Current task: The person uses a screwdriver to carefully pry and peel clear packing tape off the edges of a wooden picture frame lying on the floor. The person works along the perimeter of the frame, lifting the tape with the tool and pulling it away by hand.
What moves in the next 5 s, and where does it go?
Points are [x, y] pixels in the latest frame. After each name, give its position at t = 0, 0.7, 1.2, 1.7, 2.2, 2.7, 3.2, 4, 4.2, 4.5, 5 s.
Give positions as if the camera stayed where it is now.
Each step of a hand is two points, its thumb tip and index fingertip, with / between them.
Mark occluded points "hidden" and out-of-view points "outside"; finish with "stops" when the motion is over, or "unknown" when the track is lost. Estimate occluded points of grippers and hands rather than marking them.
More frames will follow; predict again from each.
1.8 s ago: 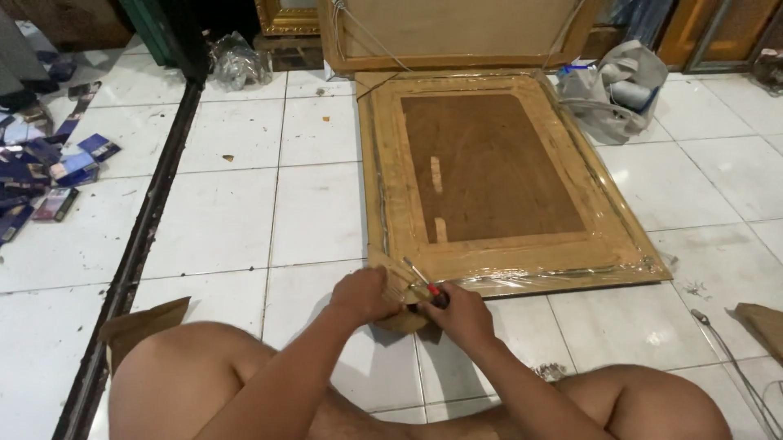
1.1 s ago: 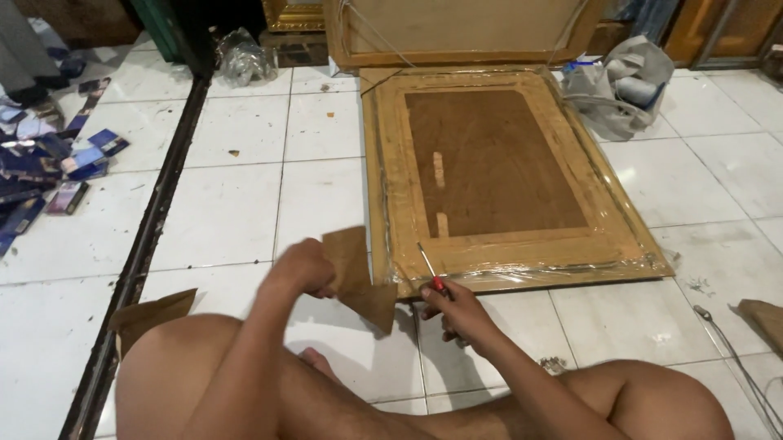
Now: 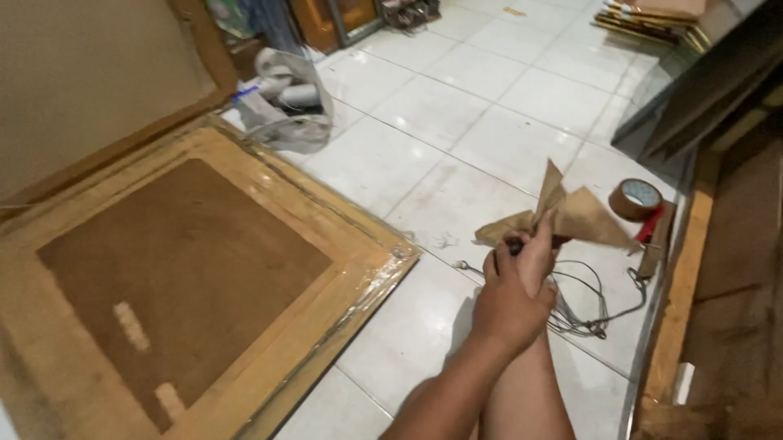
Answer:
red and black screwdriver: [524, 244] [344, 280] outside outside outside outside outside outside outside [202, 353] [462, 247]
brown cardboard corner protector: [573, 215] [528, 265] stops
left hand: [552, 289]/[502, 245] [277, 386]/[273, 381] outside outside outside outside outside outside outside outside outside
right hand: [483, 217]/[479, 230] [324, 263]/[331, 273] outside outside outside outside outside outside outside [189, 389]/[215, 365] [450, 232]/[457, 245]

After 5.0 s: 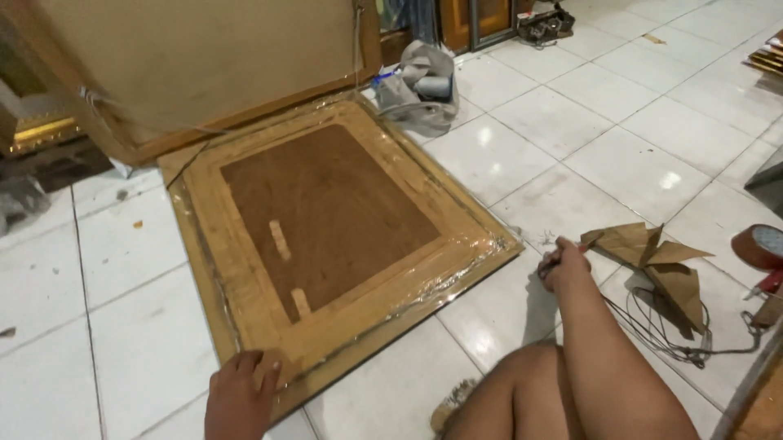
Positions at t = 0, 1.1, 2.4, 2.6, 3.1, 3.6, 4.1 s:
red and black screwdriver: [565, 253] [301, 393] [298, 371] [297, 374] [290, 372] [288, 369] [309, 338]
left hand: [275, 365]/[262, 355] [263, 409]/[277, 407] [283, 397]/[284, 407] [285, 403]/[288, 410] [285, 404]/[286, 407] [281, 402]/[287, 411] [287, 406]/[289, 415]
right hand: [556, 238]/[562, 249] [293, 403]/[296, 391] [305, 375]/[305, 360] [305, 373]/[302, 365] [296, 379]/[299, 367] [278, 375]/[309, 355] [298, 361]/[317, 339]

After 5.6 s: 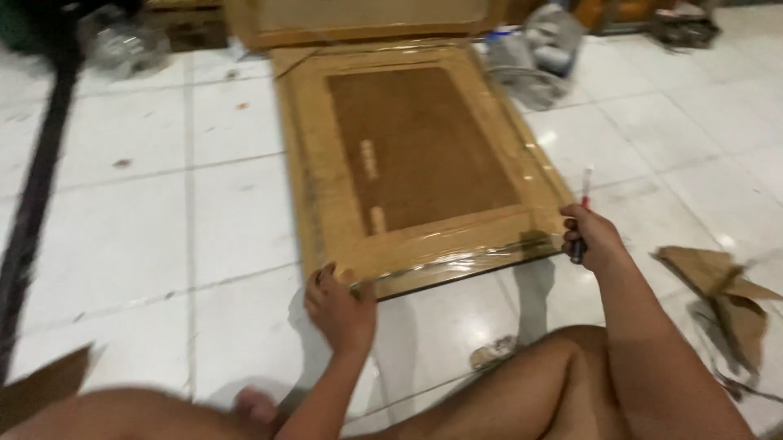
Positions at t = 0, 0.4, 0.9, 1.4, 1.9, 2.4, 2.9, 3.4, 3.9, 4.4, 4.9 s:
red and black screwdriver: [585, 205] [638, 254] [639, 220] [363, 280] [366, 296] [374, 274] [373, 270] [369, 270] [369, 275] [354, 278] [360, 269]
left hand: [367, 283]/[332, 267] [370, 300]/[344, 269] [306, 307]/[326, 291] [321, 298]/[320, 290] [317, 295]/[294, 292] [322, 292]/[313, 301] stops
right hand: [561, 210]/[568, 215] [615, 242]/[620, 245] [616, 212]/[615, 223] [367, 297]/[368, 282] [371, 302]/[367, 291] [375, 274]/[384, 274] [372, 275]/[379, 270] [369, 276]/[384, 270] [366, 279]/[382, 280] [343, 277]/[377, 279] [357, 269]/[379, 280]

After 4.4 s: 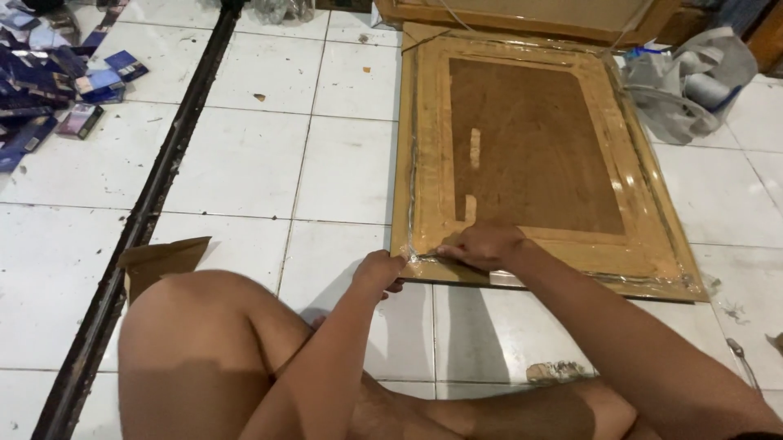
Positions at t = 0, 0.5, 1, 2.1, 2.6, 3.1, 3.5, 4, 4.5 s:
red and black screwdriver: [440, 253] [447, 247] [428, 234] [422, 245] [387, 306] [382, 300] [381, 304] [382, 290] [535, 232]
left hand: [402, 260]/[393, 264] [402, 259]/[394, 262] [402, 260]/[393, 262] [404, 259]/[399, 268] [313, 220]/[314, 220] [334, 217]/[332, 218] [356, 219]/[352, 220] [325, 215]/[320, 213] [390, 220]/[383, 219]
right hand: [433, 248]/[460, 261] [446, 246]/[461, 264] [418, 255]/[428, 257] [414, 262]/[425, 265] [379, 323]/[386, 313] [386, 318]/[386, 300] [390, 324]/[388, 311] [394, 313]/[391, 304] [511, 243]/[512, 242]

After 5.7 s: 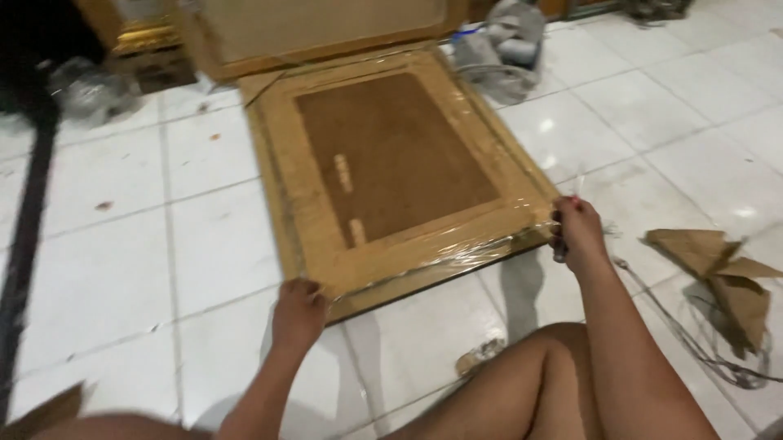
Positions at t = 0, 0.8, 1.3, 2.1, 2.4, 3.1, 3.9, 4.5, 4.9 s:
red and black screwdriver: [573, 205] [388, 269] [389, 268] [390, 268] [390, 266] [391, 267] [392, 269] [478, 212] [638, 238]
left hand: [319, 297]/[314, 288] [316, 308]/[319, 303] [321, 304]/[315, 300] [321, 307]/[322, 300] [322, 313]/[325, 301] [326, 314]/[324, 300] [324, 275]/[326, 269] [362, 274]/[354, 251] [330, 263]/[326, 249]
right hand: [554, 201]/[556, 203] [375, 283]/[378, 276] [376, 282]/[377, 276] [376, 282]/[378, 276] [375, 279]/[377, 275] [375, 280]/[378, 275] [376, 282]/[378, 279] [454, 218]/[458, 224] [633, 217]/[636, 223]

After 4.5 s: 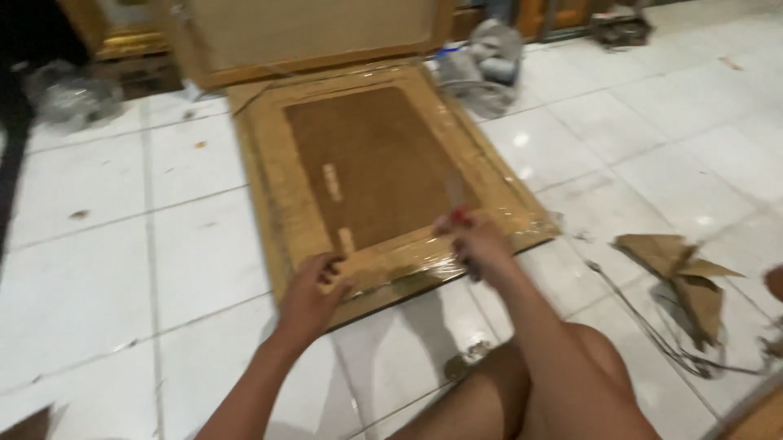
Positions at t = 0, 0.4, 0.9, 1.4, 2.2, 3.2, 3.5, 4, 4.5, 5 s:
red and black screwdriver: [460, 218] [604, 239] [588, 246] [375, 281] [343, 333] [339, 341] stops
left hand: [350, 281]/[341, 258] [317, 271]/[312, 258] [279, 287]/[255, 281] [299, 321]/[288, 328] [302, 311]/[288, 325] [300, 312]/[286, 328] [297, 315]/[283, 326] [298, 316]/[285, 330] stops
right hand: [437, 224]/[441, 230] [599, 221]/[602, 226] [593, 226]/[593, 234] [377, 283]/[372, 281] [334, 337]/[338, 345] [334, 337]/[327, 345] [331, 348]/[333, 356] [339, 338]/[333, 357] stops

